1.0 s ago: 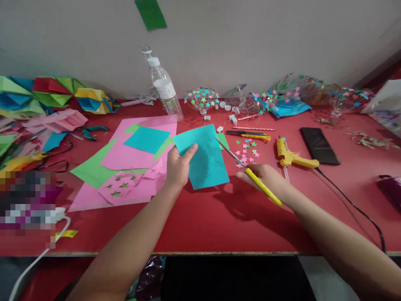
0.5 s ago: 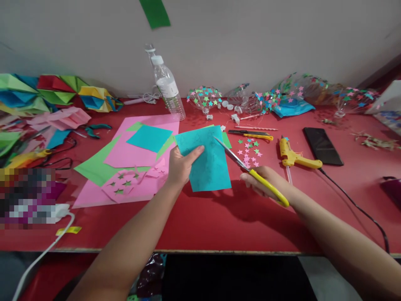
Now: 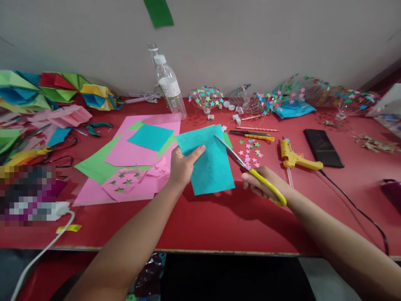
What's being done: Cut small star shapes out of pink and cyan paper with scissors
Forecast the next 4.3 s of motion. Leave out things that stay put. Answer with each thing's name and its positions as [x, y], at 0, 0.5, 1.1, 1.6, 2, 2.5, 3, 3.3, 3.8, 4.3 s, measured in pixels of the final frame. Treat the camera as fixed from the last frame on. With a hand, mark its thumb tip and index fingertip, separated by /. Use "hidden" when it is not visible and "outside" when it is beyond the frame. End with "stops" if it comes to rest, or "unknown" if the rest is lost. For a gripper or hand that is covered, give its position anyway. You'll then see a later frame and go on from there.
cyan paper sheet with drawn stars: [208, 159] [207, 161] [208, 161] [211, 162] [211, 163] [213, 164] [215, 165] stops
left hand: [205, 147]/[201, 139] [206, 148]/[203, 142] [207, 147]/[204, 142] [207, 149]/[205, 146] [208, 149]/[204, 144] [209, 151]/[206, 144] [211, 150]/[206, 144] [210, 151]/[207, 147] stops

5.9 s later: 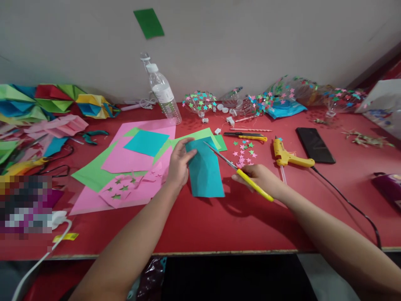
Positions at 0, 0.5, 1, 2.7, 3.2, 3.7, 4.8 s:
yellow-handled scissors: [239, 171] [241, 171] [247, 171] hidden hidden [267, 196] [242, 168]
cyan paper sheet with drawn stars: [205, 167] [209, 174] [216, 179] [233, 167] [233, 164] [228, 170] [197, 160]
left hand: [198, 150]/[193, 141] [198, 149]/[195, 146] [199, 152]/[196, 151] [198, 152]/[195, 162] [199, 152]/[195, 162] [200, 151]/[193, 158] [194, 145]/[188, 139]
right hand: [229, 177]/[246, 184] [232, 180]/[247, 186] [241, 183]/[262, 192] unknown

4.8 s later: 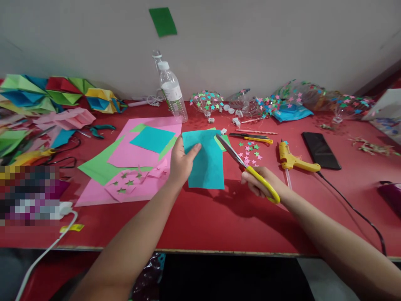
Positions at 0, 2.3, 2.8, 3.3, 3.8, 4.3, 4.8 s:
cyan paper sheet with drawn stars: [204, 159] [218, 150] [204, 129] [198, 126] [198, 126] [200, 130] [209, 133]
left hand: [202, 144]/[196, 138] [228, 177]/[228, 178] [208, 148]/[203, 142] [201, 145]/[197, 144] [200, 145]/[196, 143] [203, 147]/[200, 145] [200, 148]/[201, 147]
right hand: [237, 175]/[245, 184] [241, 165]/[248, 183] [239, 166]/[247, 179] [239, 172]/[245, 186] [242, 169]/[244, 183] [243, 164]/[243, 180] [247, 159]/[245, 179]

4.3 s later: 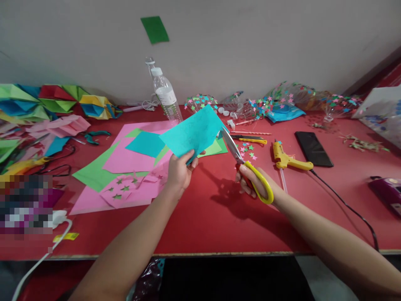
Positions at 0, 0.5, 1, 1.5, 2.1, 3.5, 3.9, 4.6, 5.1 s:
yellow-handled scissors: [246, 165] [248, 165] [236, 179] stops
cyan paper sheet with drawn stars: [194, 134] [203, 136] [177, 150] [167, 144] [177, 144] stops
left hand: [197, 150]/[194, 148] [195, 151]/[196, 150] [199, 152]/[206, 157] [193, 149]/[200, 152] [195, 149]/[198, 156] [197, 151]/[203, 157] stops
right hand: [237, 166]/[238, 181] [240, 161]/[240, 180] [225, 180]/[234, 198] [226, 184]/[235, 200] [227, 184]/[234, 199] [226, 183]/[234, 196] stops

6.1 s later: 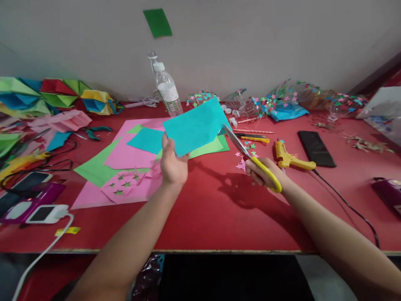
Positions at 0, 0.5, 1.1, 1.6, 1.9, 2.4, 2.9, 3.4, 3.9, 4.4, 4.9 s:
yellow-handled scissors: [252, 159] [260, 154] [248, 164] [251, 166] [250, 165] [249, 165] [245, 168] [245, 169] [245, 168] [246, 167] [249, 164]
cyan paper sheet with drawn stars: [195, 127] [215, 138] [205, 157] [202, 157] [201, 158] [200, 158] [211, 160] [211, 160] [209, 160] [207, 159] [203, 159]
left hand: [173, 136]/[181, 133] [199, 156]/[198, 150] [207, 151]/[205, 148] [203, 151]/[202, 150] [205, 153]/[204, 150] [204, 153]/[204, 149] [211, 154]/[211, 150] [211, 154]/[210, 148] [212, 154]/[211, 150] [210, 153]/[209, 151] [206, 153]/[206, 148]
right hand: [241, 162]/[250, 174] [252, 155]/[253, 170] [243, 168]/[245, 183] [243, 172]/[250, 183] [239, 172]/[252, 180] [239, 171]/[251, 180] [235, 168]/[239, 184] [234, 170]/[240, 185] [233, 168]/[243, 182] [234, 168]/[244, 182] [236, 168]/[249, 180]

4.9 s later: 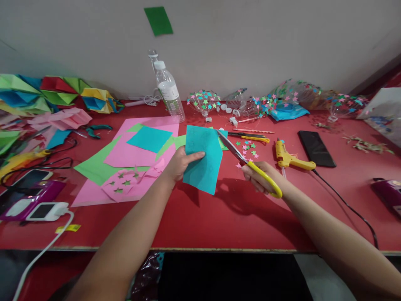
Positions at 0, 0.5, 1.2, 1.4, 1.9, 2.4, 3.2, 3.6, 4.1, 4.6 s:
yellow-handled scissors: [249, 164] [251, 160] [254, 156] [253, 156] [264, 151] [256, 156] [243, 176] stops
cyan paper sheet with drawn stars: [204, 158] [209, 148] [215, 166] [219, 182] [221, 150] [208, 148] [183, 136] [182, 135] stops
left hand: [206, 153]/[206, 147] [208, 154]/[208, 147] [212, 169]/[215, 163] [218, 182]/[224, 175] [231, 179]/[235, 172] [225, 167]/[226, 178] [204, 150]/[207, 156] stops
right hand: [236, 167]/[249, 179] [241, 161]/[248, 175] [241, 161]/[250, 173] [242, 169]/[254, 177] [243, 162]/[249, 173] [237, 167]/[247, 181] [231, 186]/[250, 187] [232, 185]/[250, 189] [232, 183]/[244, 191] [231, 182]/[243, 192]

